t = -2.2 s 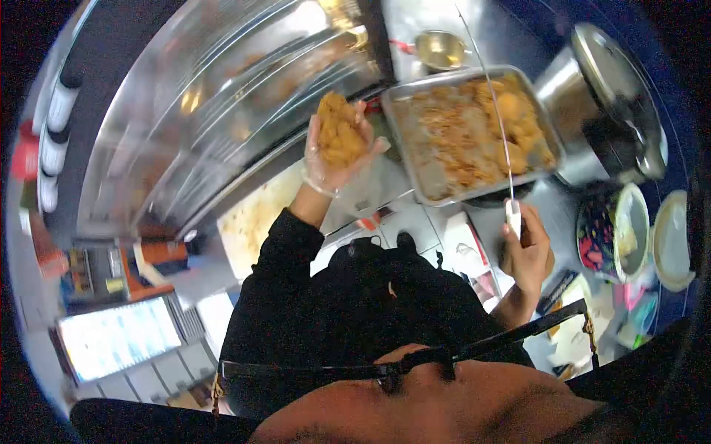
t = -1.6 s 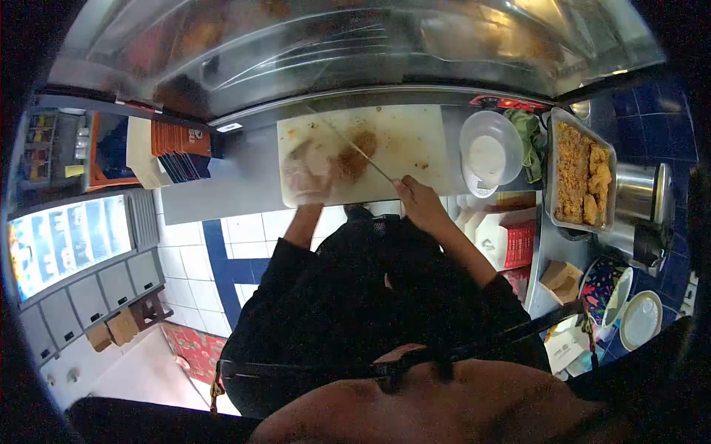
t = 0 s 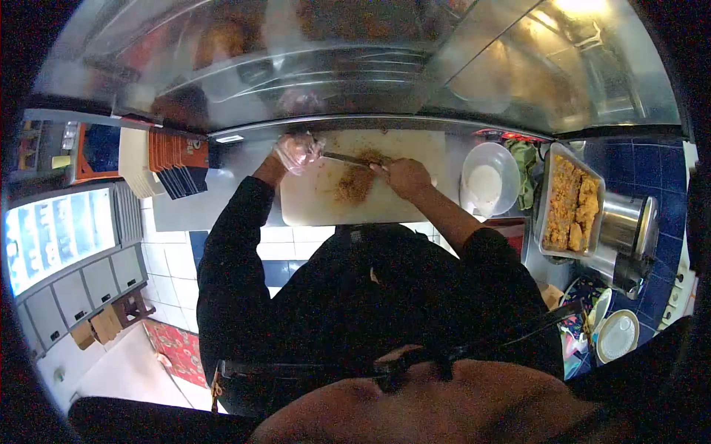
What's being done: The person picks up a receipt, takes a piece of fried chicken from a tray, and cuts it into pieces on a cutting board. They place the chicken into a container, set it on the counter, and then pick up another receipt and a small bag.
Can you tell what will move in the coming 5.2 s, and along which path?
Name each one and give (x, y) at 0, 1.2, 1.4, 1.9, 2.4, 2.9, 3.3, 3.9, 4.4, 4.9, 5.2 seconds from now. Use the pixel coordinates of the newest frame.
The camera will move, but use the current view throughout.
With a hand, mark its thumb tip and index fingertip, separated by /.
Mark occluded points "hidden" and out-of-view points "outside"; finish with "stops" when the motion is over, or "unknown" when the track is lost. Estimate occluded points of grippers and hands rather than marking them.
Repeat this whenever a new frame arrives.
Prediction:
long knife with white handle: (355, 161) (345, 192) (406, 206) (413, 202) (387, 197) (394, 188) (386, 193) (380, 189) (379, 193) (424, 209) (420, 204)
piece of fried chicken: (360, 176) (360, 176) (360, 176) (368, 184) (368, 187) (364, 179) (367, 183) (365, 181) (368, 184) (376, 188) (387, 188)
left hand: (302, 134)/(310, 133) (300, 182)/(303, 164) (326, 225)/(342, 182) (384, 201)/(375, 158) (358, 192)/(338, 157) (345, 185)/(349, 165) (342, 172)/(342, 148) (335, 168)/(335, 148) (346, 181)/(335, 153) (385, 218)/(386, 165) (396, 216)/(408, 187)
right hand: (377, 169)/(388, 167) (371, 204)/(382, 205) (436, 237)/(439, 239) (428, 236)/(419, 249) (417, 229)/(417, 234) (423, 223)/(423, 229) (413, 220)/(416, 227) (403, 216)/(410, 222) (400, 213)/(405, 217) (436, 248)/(430, 258) (427, 239)/(414, 253)

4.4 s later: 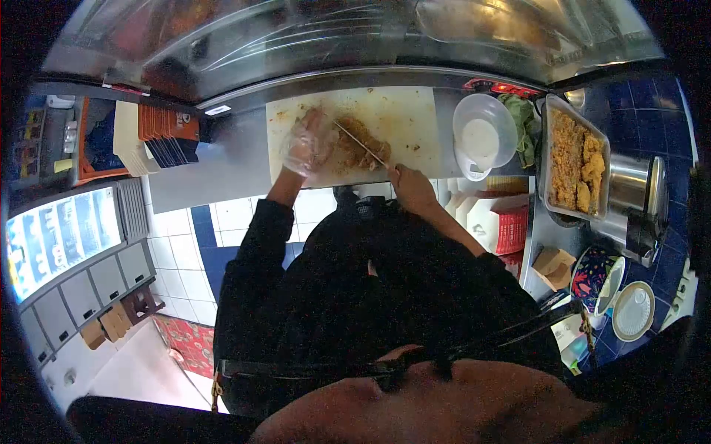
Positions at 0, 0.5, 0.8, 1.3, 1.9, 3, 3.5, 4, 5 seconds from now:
long knife with white handle: (368, 150) (417, 166) (411, 159) (408, 157) (400, 146) (381, 114) stops
piece of fried chicken: (358, 144) (364, 144) (377, 146) (383, 148) (337, 124) (331, 131) (324, 130) (361, 131) (344, 122)
small brown cardboard food box: (553, 268) (553, 268) (553, 268) (553, 268) (553, 268) (555, 267) (574, 256) (378, 147) (426, 146)
left hand: (333, 141)/(320, 113) (375, 174)/(371, 119) (387, 172)/(398, 142) (399, 166)/(398, 142) (349, 130)/(344, 112) (336, 143)/(321, 121) (314, 133)/(303, 128) (363, 115)/(370, 116) (352, 128)/(339, 111)
right hand: (390, 167)/(397, 173) (433, 204)/(428, 217) (422, 194)/(410, 212) (420, 188)/(407, 209) (420, 190)/(427, 201) (570, 285)/(569, 294) (575, 273)/(578, 270) (412, 145)/(408, 123) (453, 160)/(459, 135)

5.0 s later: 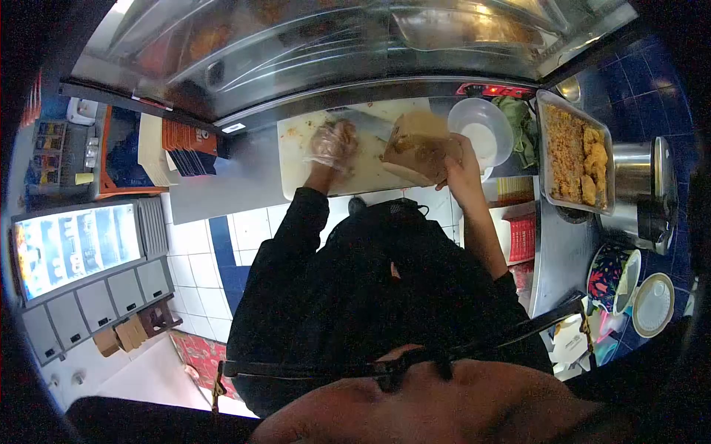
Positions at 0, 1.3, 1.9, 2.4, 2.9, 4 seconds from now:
piece of fried chicken: (347, 135) (452, 154) (523, 272) (578, 299) stops
small brown cardboard food box: (420, 149) (456, 153) (520, 258) (576, 293) stops
left hand: (354, 140)/(343, 125) (395, 167)/(382, 153) (503, 268)/(517, 244) (532, 325)/(535, 302) (505, 303)/(509, 281) (307, 161)/(340, 147)
right hand: (445, 158)/(449, 136) (482, 181)/(490, 158) (522, 280)/(525, 272) (568, 300)/(576, 297) (515, 295)/(523, 292) (419, 138)/(422, 136)

